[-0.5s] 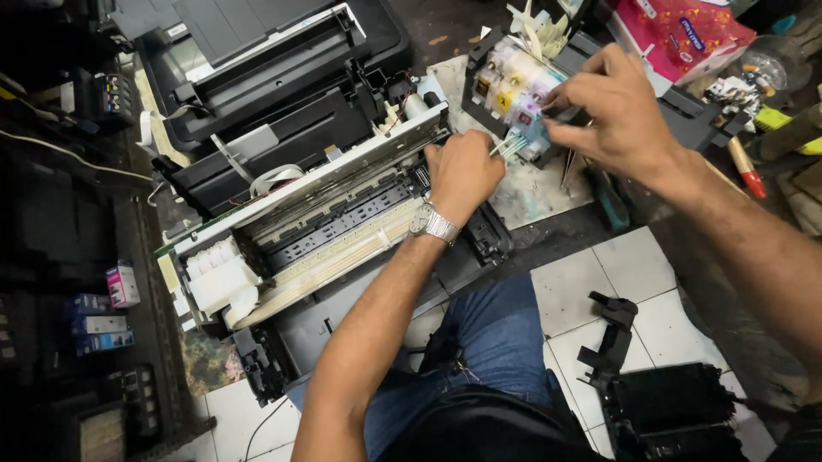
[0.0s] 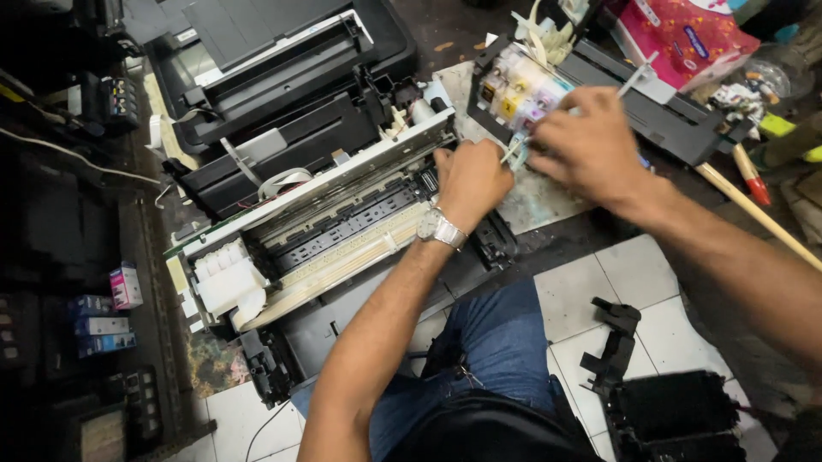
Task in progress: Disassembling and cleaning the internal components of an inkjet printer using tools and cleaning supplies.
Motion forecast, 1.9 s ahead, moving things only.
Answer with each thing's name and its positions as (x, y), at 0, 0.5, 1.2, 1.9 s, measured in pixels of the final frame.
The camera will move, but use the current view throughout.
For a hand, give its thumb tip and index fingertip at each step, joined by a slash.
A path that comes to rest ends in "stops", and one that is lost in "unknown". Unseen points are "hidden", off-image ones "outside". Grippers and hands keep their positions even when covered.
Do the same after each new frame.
left hand: (500, 173)/(498, 178) (547, 102)/(543, 63) (478, 52)/(486, 57) (472, 52)/(486, 53)
right hand: (526, 161)/(536, 140) (573, 67)/(590, 55) (526, 51)/(519, 37) (524, 44)/(520, 33)

